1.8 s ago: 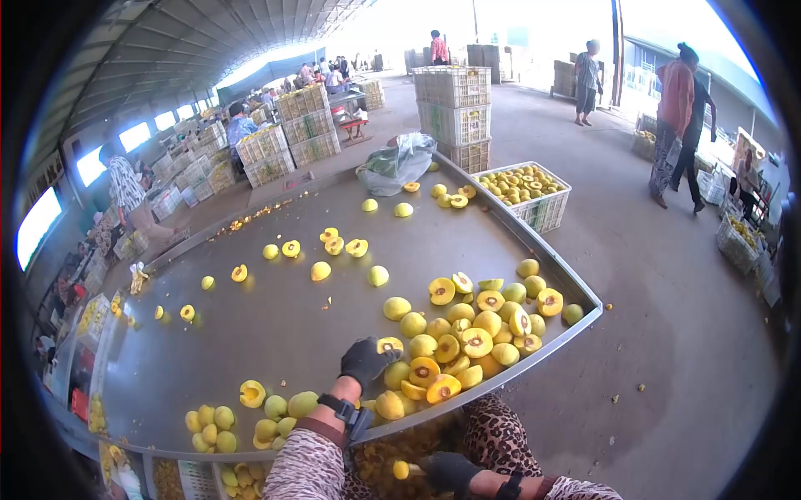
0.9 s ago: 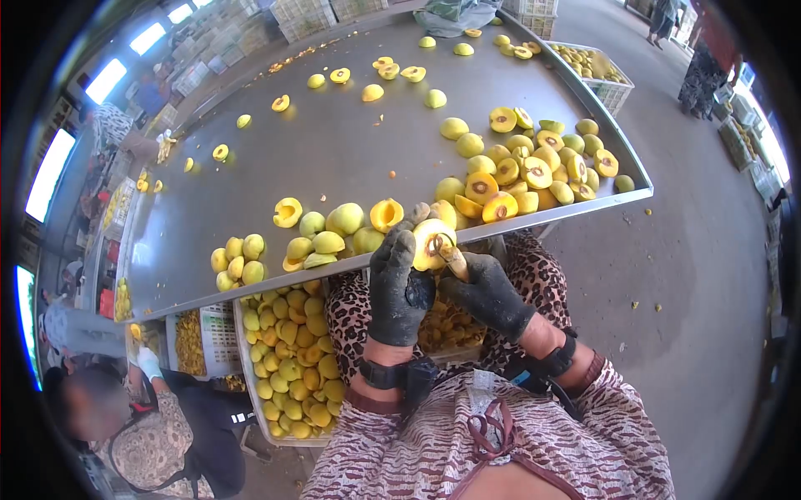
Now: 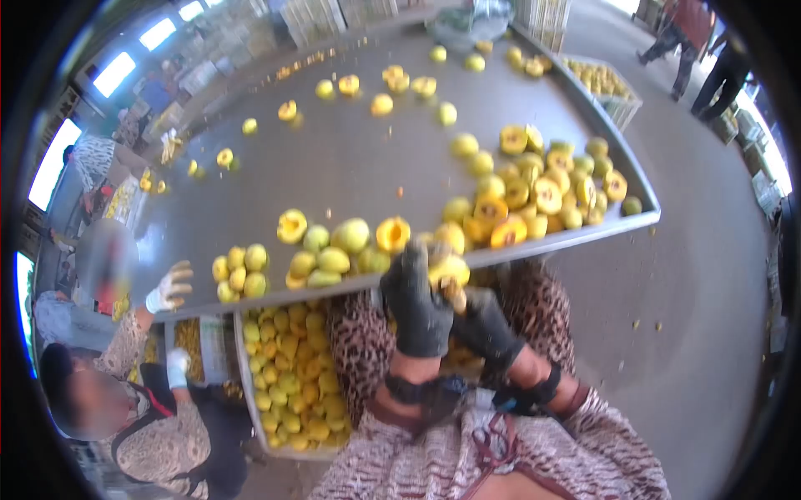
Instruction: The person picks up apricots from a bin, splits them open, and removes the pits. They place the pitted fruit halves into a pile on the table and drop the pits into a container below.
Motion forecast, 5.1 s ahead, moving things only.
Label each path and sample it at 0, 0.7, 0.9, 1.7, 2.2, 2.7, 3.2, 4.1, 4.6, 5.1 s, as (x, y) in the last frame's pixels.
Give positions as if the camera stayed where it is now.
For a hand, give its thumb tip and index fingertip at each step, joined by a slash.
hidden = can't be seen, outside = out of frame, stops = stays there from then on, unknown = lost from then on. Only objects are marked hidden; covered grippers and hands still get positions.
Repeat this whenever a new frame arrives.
wooden-handled pitting knife: (454, 296) hidden hidden (477, 309) (449, 327) (467, 311) (460, 290) (447, 340) (480, 320) (486, 318)
yellow apricot half: (448, 271) (495, 323) (510, 340) hidden hidden hidden hidden hidden hidden hidden
yellow-green apricot half: (464, 145) (464, 145) (464, 145) (464, 145) (432, 162) (423, 257) (454, 268) (355, 213) (366, 214) (377, 215)
left hand: (424, 259)/(435, 252) (507, 317)/(501, 314) (514, 317)/(514, 318) (409, 161)/(408, 147) (437, 173)/(437, 153) (384, 234)/(424, 231) (418, 244)/(451, 244) (356, 210)/(355, 201) (394, 217)/(382, 211) (456, 219)/(470, 200)
right hand: (438, 306)/(434, 301) (474, 368)/(461, 346) (483, 359)/(470, 331) (463, 329)/(464, 332) (461, 332)/(461, 326) (458, 328)/(457, 316) (445, 306)/(441, 299) (448, 353)/(448, 348) (480, 332)/(482, 330) (483, 330)/(481, 329)

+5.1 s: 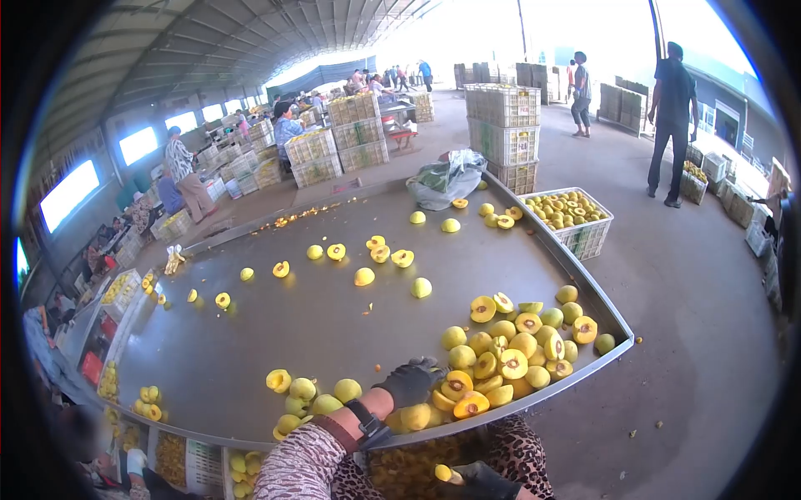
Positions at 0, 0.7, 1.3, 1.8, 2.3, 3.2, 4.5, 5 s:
wooden-handled pitting knife: (454, 476) (438, 465) (442, 458) (434, 495) (424, 488) (426, 450) (434, 485) (452, 459)
yellow-green apricot half: (426, 396) (421, 417) (434, 447) (439, 486) (323, 399) hidden hidden hidden
golden apricot half: (416, 416) (416, 416) (416, 416) (416, 416) (416, 416) (408, 442) (335, 406) (353, 404)
left hand: (428, 391)/(442, 372) (393, 413)/(416, 396) (403, 434)/(428, 427) (425, 456)/(444, 468) (340, 411)/(335, 402) (384, 435)/(407, 420) (344, 414)/(340, 399) (418, 405)/(418, 383)
right hand: (451, 486)/(450, 485) (435, 478)/(437, 472) (435, 472)/(431, 463) (435, 498)/outside (420, 499)/(423, 498) (419, 461)/(417, 455) (430, 496)/(429, 499) (449, 468)/(442, 473)

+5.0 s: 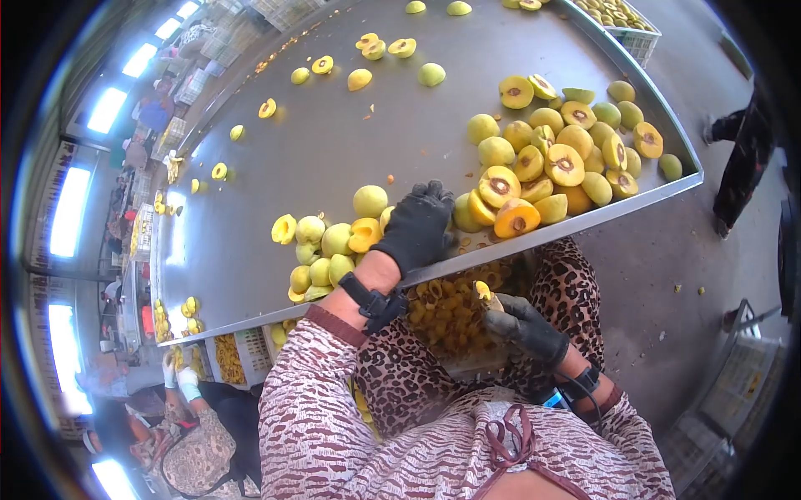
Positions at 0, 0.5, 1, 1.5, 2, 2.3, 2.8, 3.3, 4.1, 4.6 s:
wooden-handled pitting knife: (492, 301) (468, 288) (459, 328) (459, 339) (495, 294) (479, 300) (476, 308) (462, 305) (452, 302) (444, 321)
yellow-green apricot half: (431, 258) (447, 277) (458, 314) (359, 227) hidden hidden hidden hidden hidden hidden
pale yellow apricot half: (467, 212) (467, 212) (467, 212) (467, 212) (469, 185) (440, 286) (441, 338) (434, 316) (425, 348) (410, 370)
left hand: (446, 224)/(443, 194) (415, 278)/(441, 241) (406, 287)/(446, 297) (362, 229)/(363, 218) (462, 203)/(464, 173) (404, 242)/(448, 235) (422, 299)/(447, 272) (402, 285)/(433, 264) (376, 284)/(428, 274) (371, 287)/(427, 286)
right hand: (488, 316)/(481, 321) (460, 308)/(455, 309) (459, 346)/(452, 349) (455, 355)/(453, 356) (493, 307)/(488, 302) (481, 319)/(487, 313) (473, 325)/(472, 330) (456, 321)/(456, 308) (447, 316)/(452, 280) (434, 335)/(437, 328)

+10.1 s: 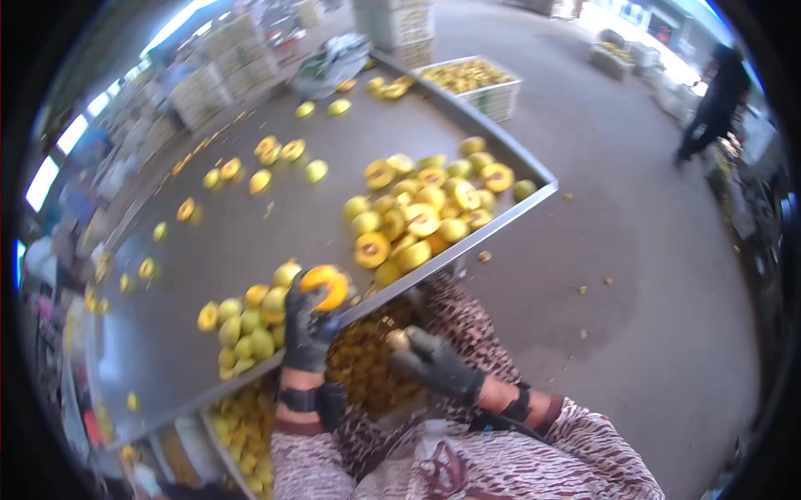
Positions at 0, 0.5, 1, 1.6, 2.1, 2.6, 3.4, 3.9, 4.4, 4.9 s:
wooden-handled pitting knife: (397, 339) (346, 351) (356, 363) (366, 376) (385, 349) (382, 336) (368, 348) stops
orange apricot half: (324, 287) (321, 346) (332, 343) (274, 303) (248, 282) stops
pale yellow apricot half: (379, 278) (379, 278) (379, 278) (379, 278) (341, 273) (325, 326) (333, 349) (315, 361) (320, 362) (302, 357)
left hand: (325, 292)/(322, 269) (322, 347)/(308, 327) (307, 327)/(322, 325) (258, 278)/(254, 270) (356, 278)/(351, 256) (315, 312)/(338, 294) (310, 332)/(343, 323) (306, 336)/(338, 327) (309, 333)/(344, 325) (300, 334)/(323, 320)
right hand: (394, 351)/(399, 348) (345, 364)/(348, 365) (383, 359)/(372, 336) (370, 387)/(373, 394) (385, 363)/(386, 367) (379, 351)/(384, 357) (367, 367)/(374, 359) (365, 368)/(375, 362) (367, 368)/(373, 361) (362, 366)/(368, 359)

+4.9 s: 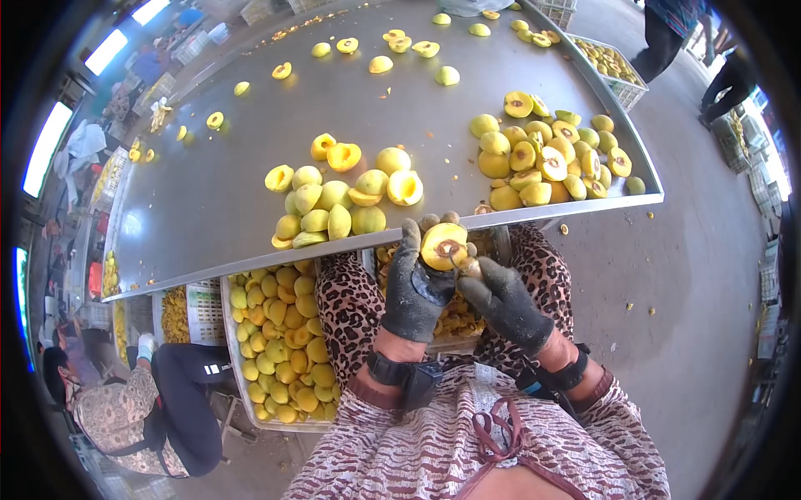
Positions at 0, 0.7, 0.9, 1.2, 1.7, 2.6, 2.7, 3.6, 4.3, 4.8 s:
wooden-handled pitting knife: (468, 266) (476, 264) (469, 269) (464, 266) (461, 279) (458, 296) (466, 281) (507, 194) (466, 273) (466, 259)
pale yellow apricot half: (444, 246) (457, 250) (454, 251) (460, 246) (514, 287) hidden hidden hidden hidden hidden
yellow apricot half: (518, 104) (518, 104) (518, 104) (518, 104) (518, 104) (518, 104) (518, 104) (453, 226) (450, 250) (469, 238)
left hand: (409, 226)/(442, 220) (429, 229)/(459, 226) (415, 227)/(449, 224) (431, 222)/(455, 227) (515, 265)/(507, 274) (478, 108)/(474, 85) (509, 98)/(494, 71) (434, 202)/(461, 207) (410, 220)/(442, 222) (432, 213)/(458, 216)
right hand: (461, 285)/(467, 280) (466, 278)/(466, 281) (460, 283)/(457, 286) (458, 278)/(449, 282) (475, 313)/(459, 319) (457, 306)/(457, 302) (465, 296)/(461, 294) (497, 216)/(507, 213) (458, 292)/(466, 289) (459, 275)/(457, 259)

